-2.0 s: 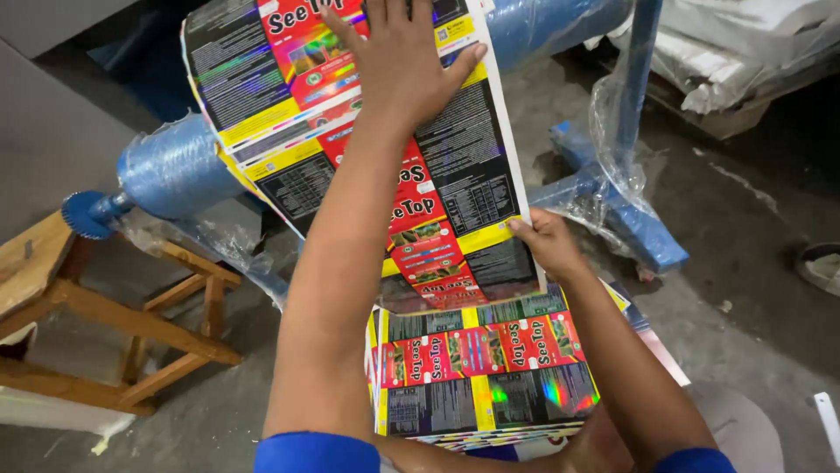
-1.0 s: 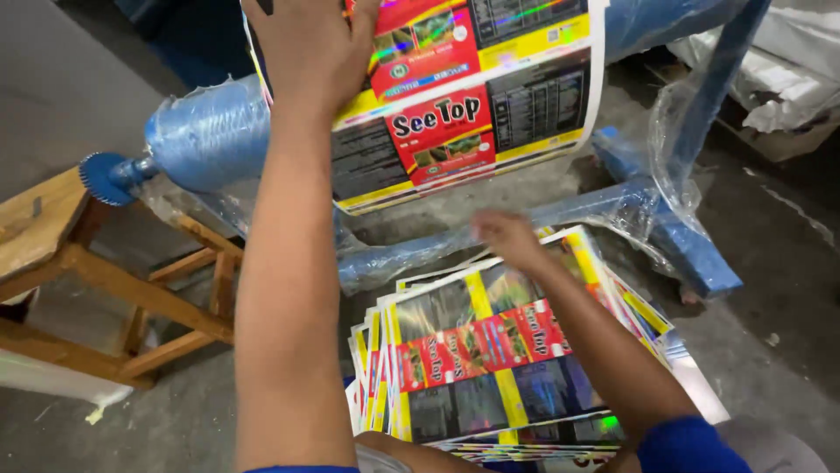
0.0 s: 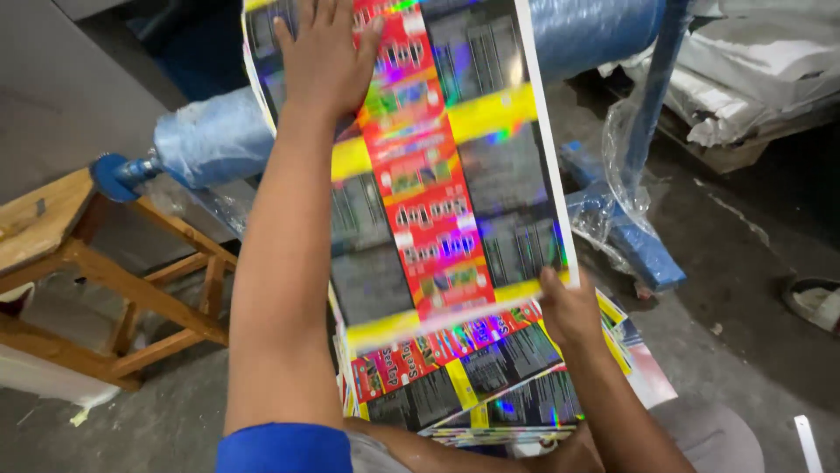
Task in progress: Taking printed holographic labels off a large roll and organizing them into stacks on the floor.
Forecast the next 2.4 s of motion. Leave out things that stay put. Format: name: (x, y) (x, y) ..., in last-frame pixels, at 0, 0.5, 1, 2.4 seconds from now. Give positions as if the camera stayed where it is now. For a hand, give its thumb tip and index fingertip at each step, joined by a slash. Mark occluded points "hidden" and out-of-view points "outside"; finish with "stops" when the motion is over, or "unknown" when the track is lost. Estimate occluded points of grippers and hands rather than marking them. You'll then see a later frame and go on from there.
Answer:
holographic SeeTop label sheet: (420, 197) (434, 218) (445, 270) (464, 343)
left hand: (375, 30)/outside (367, 20)/(354, 15) (422, 30)/outside unknown
right hand: (546, 274)/(551, 268) (522, 229)/(513, 223) (548, 258)/(536, 247) (449, 275)/(443, 265)

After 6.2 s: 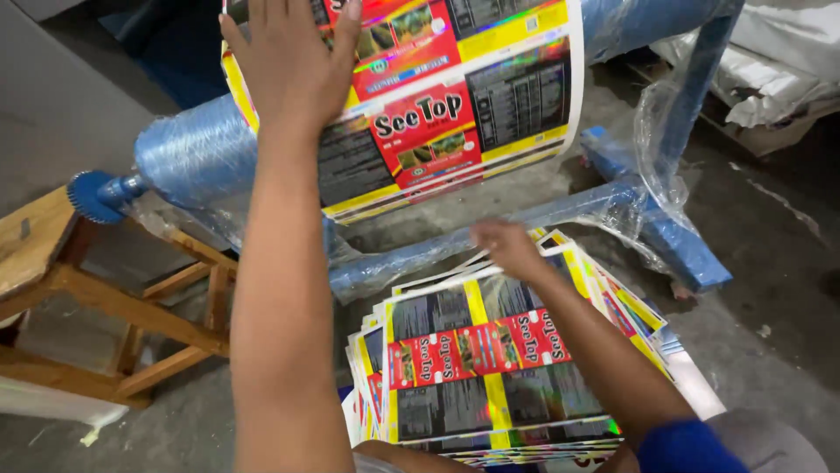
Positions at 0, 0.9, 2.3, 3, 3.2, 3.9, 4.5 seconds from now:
large roll of printed holographic labels: (407, 85) (397, 72) (389, 95) (404, 97) (397, 98) (392, 88) (378, 52)
holographic SeeTop label sheet: hidden (444, 180) (472, 276) (451, 334) (516, 350) (510, 395) (510, 395)
holographic SeeTop label sheet: hidden hidden hidden hidden hidden (407, 118) (438, 212)
left hand: (353, 13)/outside (373, 84)/(321, 32) (552, 56)/outside (557, 55)/outside (380, 12)/outside (394, 150)/(317, 97) (361, 35)/outside
right hand: (478, 239)/(473, 229) (573, 244)/(575, 250) (569, 278)/(557, 272) (530, 316)/(528, 313) (532, 273)/(523, 256) (569, 157)/(562, 155) (563, 316)/(552, 293)

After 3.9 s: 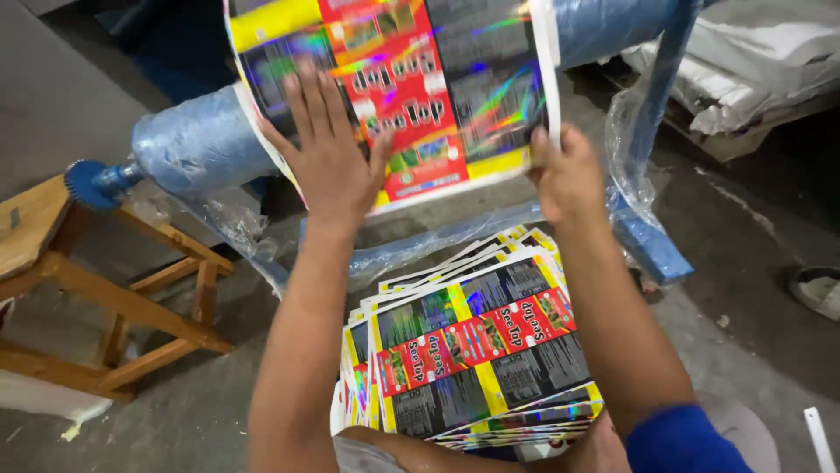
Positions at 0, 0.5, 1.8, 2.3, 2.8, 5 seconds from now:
large roll of printed holographic labels: (387, 66) (375, 36) (399, 73) (394, 77) hidden (383, 50)
holographic SeeTop label sheet: (400, 92) (427, 192) (449, 210) (448, 271) (481, 327) hidden
left hand: (388, 123)/(320, 71) (360, 19)/outside (535, 52)/outside (492, 35)/outside unknown
right hand: (545, 135)/(539, 135) (541, 288)/(532, 268) (533, 216)/(526, 220) (511, 260)/(518, 263) (457, 230)/(457, 219) (548, 251)/(539, 242)

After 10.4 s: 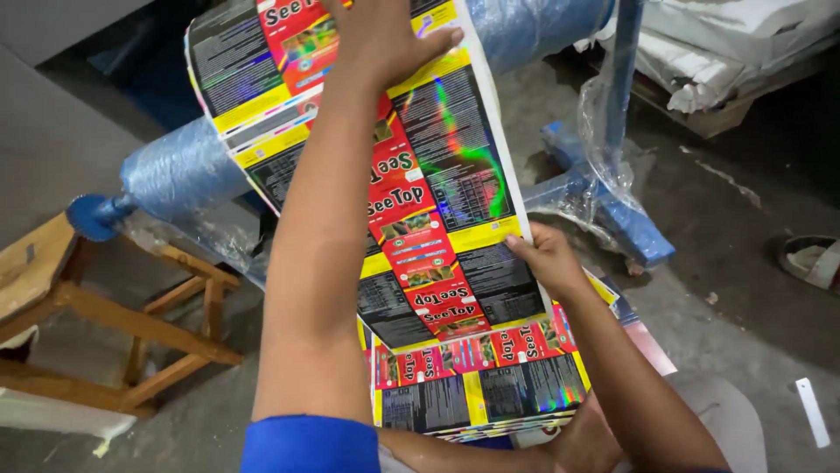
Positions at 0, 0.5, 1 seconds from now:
holographic SeeTop label sheet: (413, 230) (382, 224) (465, 315)
right hand: (509, 241)/(499, 237) (467, 255)/(468, 254) (451, 259)/(446, 249)

